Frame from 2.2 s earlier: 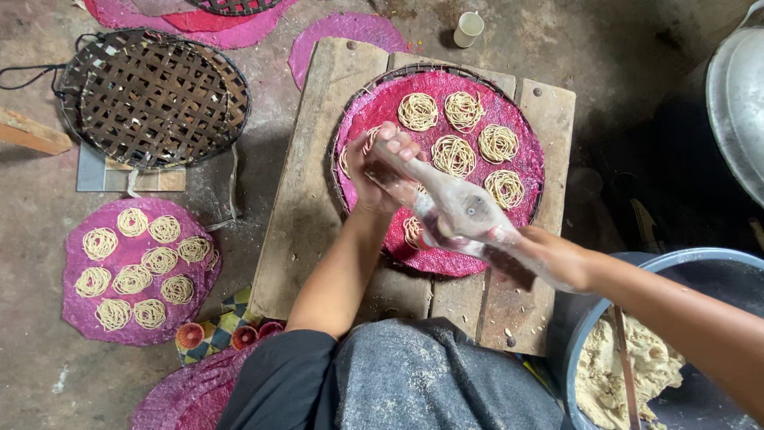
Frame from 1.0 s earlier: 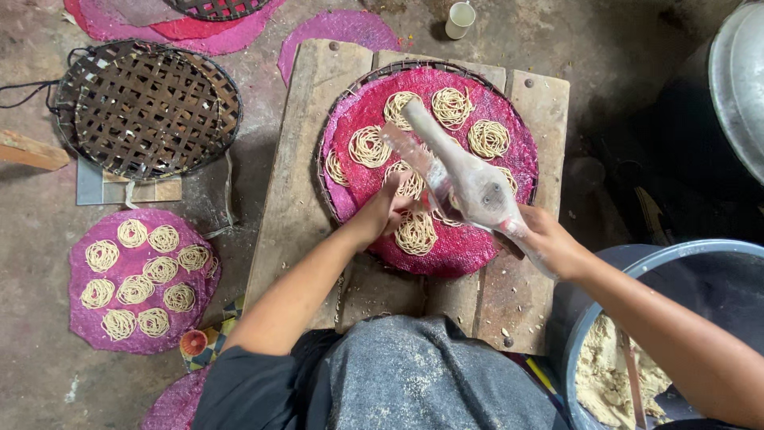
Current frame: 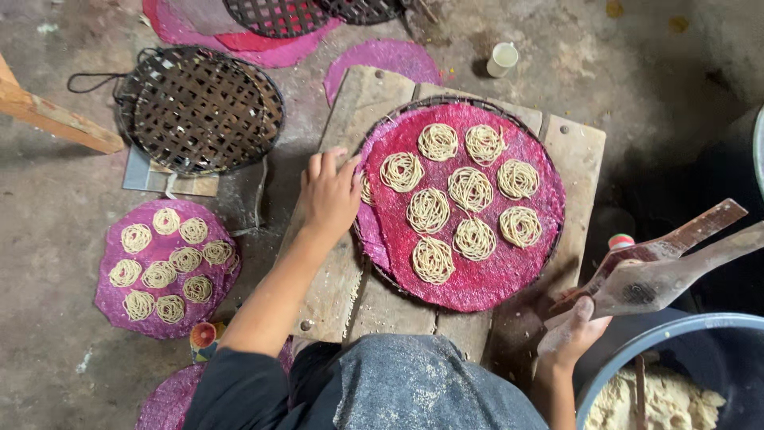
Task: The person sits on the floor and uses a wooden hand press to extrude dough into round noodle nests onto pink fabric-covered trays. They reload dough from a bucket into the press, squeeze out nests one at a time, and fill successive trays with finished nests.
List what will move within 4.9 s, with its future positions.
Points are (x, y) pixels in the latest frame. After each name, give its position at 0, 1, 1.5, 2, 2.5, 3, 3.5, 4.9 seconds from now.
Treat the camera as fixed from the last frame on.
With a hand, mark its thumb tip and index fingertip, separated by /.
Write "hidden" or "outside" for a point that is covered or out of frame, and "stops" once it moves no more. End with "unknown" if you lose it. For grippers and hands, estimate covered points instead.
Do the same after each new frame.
wooden noodle press: (639, 277) (597, 252) (594, 298) (552, 197) (541, 191) (540, 175) stops
red mesh sheet full of noodle nests: (460, 205) (448, 214) (430, 209) (397, 203) (388, 200) (386, 199) (404, 188) (421, 159)
left hand: (357, 178)/(357, 159) (387, 140)/(381, 120) (355, 153)/(359, 135) (312, 157)/(316, 140) (287, 172)/(285, 157) (285, 177)/(288, 163) (292, 164)/(290, 148) (272, 150)/(278, 137)
right hand: (587, 305)/(596, 284) (567, 297)/(609, 288) (565, 342)/(607, 323) (541, 245)/(595, 221) (519, 263)/(558, 234) (502, 238)/(517, 218) (488, 204)/(494, 187) (475, 161)/(485, 153)

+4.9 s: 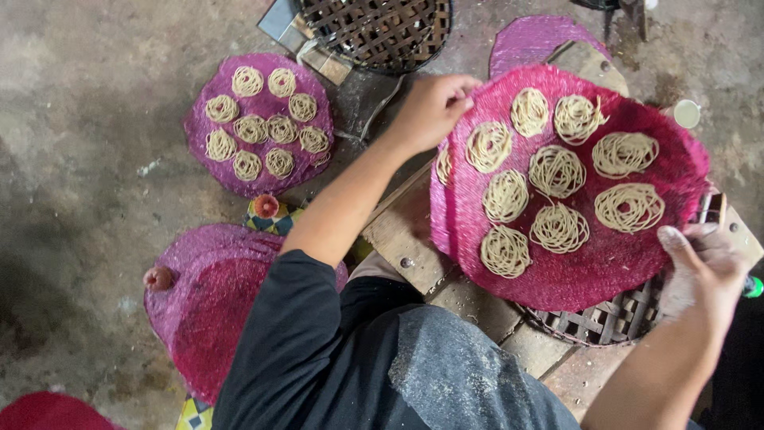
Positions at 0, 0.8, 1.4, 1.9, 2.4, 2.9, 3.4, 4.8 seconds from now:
wooden noodle press: (734, 257) (734, 257) (734, 257) (734, 257) (734, 257) (734, 257) (712, 297) (638, 250)
red mesh sheet full of noodle nests: (563, 185) (247, 175) (187, 167) stops
red mesh sheet: (217, 325) (217, 325) (217, 325) (210, 328) (415, 184) (604, 258) (586, 252) (626, 250)
left hand: (468, 101)/(480, 91) (122, 170)/(115, 155) (100, 196)/(61, 197) (219, 269)/(215, 264) (449, 221)/(447, 213) (554, 288)/(585, 255) (549, 289)/(582, 246) (576, 117)/(595, 144)
right hand: (658, 234)/(679, 235) (264, 125)/(270, 116) (286, 131)/(283, 109) (488, 188)/(480, 166) (544, 288)/(534, 207) (630, 334)/(674, 322) (646, 323)/(737, 309) (632, 275)/(612, 312)

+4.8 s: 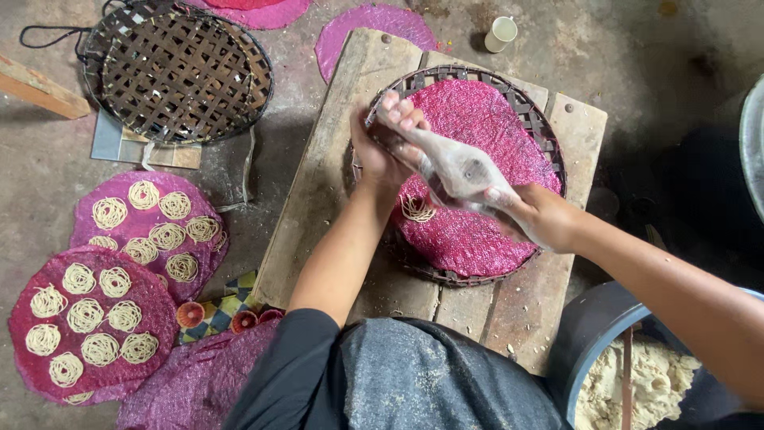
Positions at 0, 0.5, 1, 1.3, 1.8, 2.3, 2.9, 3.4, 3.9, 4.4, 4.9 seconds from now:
wooden noodle press: (463, 173) (466, 166) (463, 162) (487, 149) (430, 123) (424, 112) (440, 101) (481, 91) (566, 154) (618, 186) (592, 188)
left hand: (354, 93)/(382, 107) (353, 89)/(385, 103) (411, 145)/(427, 154) (402, 175)/(404, 145) (301, 33)/(340, 60) (292, 21)/(332, 51) (336, 34)/(385, 47) (379, 152)/(390, 147) (406, 178)/(410, 171) (376, 164)/(387, 155) (366, 135)/(364, 111)
right hand: (486, 192)/(499, 229) (490, 186)/(503, 218) (494, 183)/(485, 192) (516, 171)/(502, 192) (457, 139)/(457, 167) (447, 125)/(451, 150) (465, 112)/(461, 132) (509, 115)/(489, 136) (598, 204)/(533, 185) (641, 244)/(564, 217) (611, 232)/(548, 230)

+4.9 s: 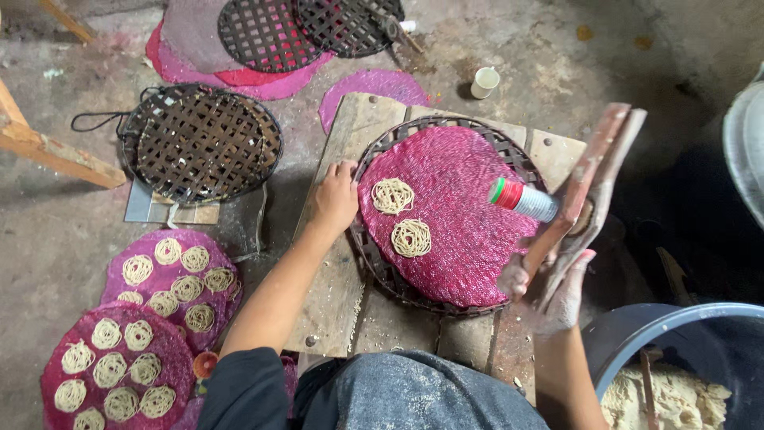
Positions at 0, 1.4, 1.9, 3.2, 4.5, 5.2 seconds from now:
wooden noodle press: (575, 213) (455, 254) (461, 258) (420, 220) (488, 208) (512, 214)
left hand: (359, 181)/(355, 160) (427, 142)/(433, 168) (440, 147)/(452, 172) (340, 167)/(346, 187) (378, 232)/(394, 208) (386, 230)/(399, 217)
right hand: (597, 254)/(536, 255) (472, 280)/(465, 321) (487, 273)/(461, 321) (454, 224)/(458, 230) (520, 234)/(491, 226) (543, 245)/(511, 247)

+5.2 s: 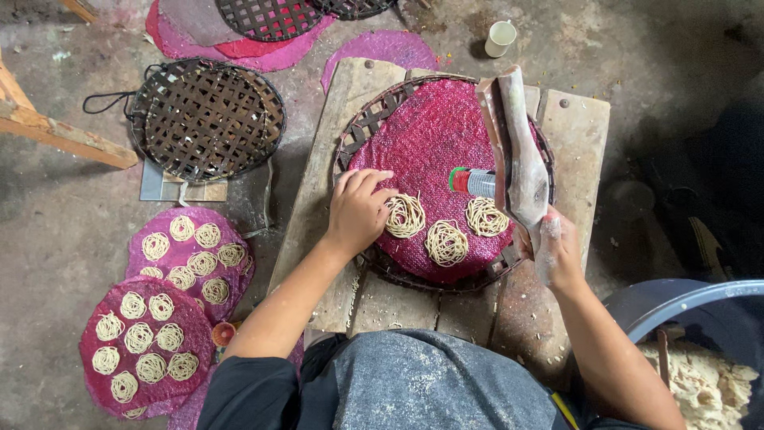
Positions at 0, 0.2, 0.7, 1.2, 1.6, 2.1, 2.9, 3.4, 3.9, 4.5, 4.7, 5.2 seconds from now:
wooden noodle press: (521, 182) (520, 180) (524, 179) (556, 165) (569, 169) (588, 175) (603, 182) (535, 190) (396, 291) (378, 177) (396, 155) (388, 160)
left hand: (385, 202)/(398, 188) (400, 192)/(420, 183) (389, 193)/(406, 187) (348, 155)/(344, 133) (351, 233)/(340, 190) (462, 211)/(481, 201) (480, 217)/(484, 214) (457, 231)/(467, 192) (385, 309)/(406, 277) (362, 204)/(388, 185) (398, 200)/(407, 180) (401, 176)/(392, 147)
right hand: (554, 216)/(520, 218) (554, 216)/(518, 215) (557, 216)/(521, 212) (583, 207)/(541, 208) (591, 215)/(548, 214) (600, 226)/(551, 217) (620, 237)/(564, 215) (532, 253)/(532, 250) (454, 308)/(458, 273) (478, 121)/(458, 107) (457, 153)/(447, 100) (446, 166)/(440, 149)

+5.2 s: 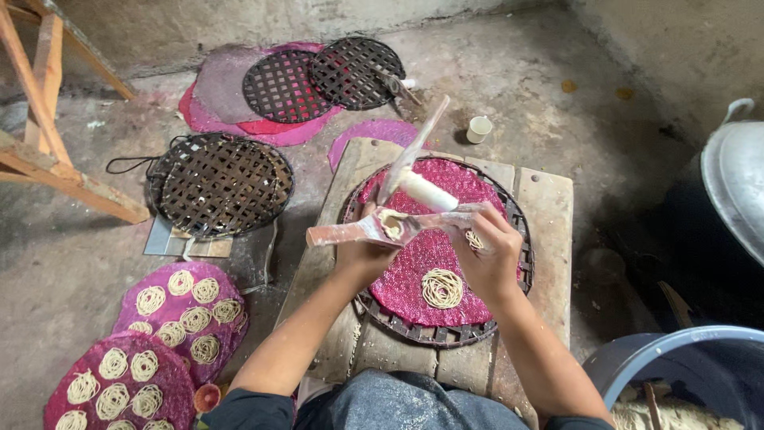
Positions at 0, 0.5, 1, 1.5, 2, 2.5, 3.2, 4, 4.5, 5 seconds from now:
wooden noodle press: (396, 221) (397, 233) (360, 238) (323, 272) (323, 282) (313, 278) (568, 369) (642, 400) outside outside
flat wooden dough spatula: (653, 406) (653, 406) (653, 406) (653, 406) (653, 406) (653, 406) outside outside outside outside
left hand: (406, 237)/(398, 212) (410, 245)/(410, 219) (378, 256)/(361, 227) (346, 282)/(327, 259) (348, 292)/(334, 271) (338, 302)/(328, 276) (574, 411)/(582, 372) outside/(655, 429) outside/(733, 408) outside
right hand: (448, 226)/(444, 211) (409, 251)/(399, 239) (530, 259)/(521, 247) (439, 327)/(433, 316) (465, 335)/(463, 325) outside outside outside outside outside

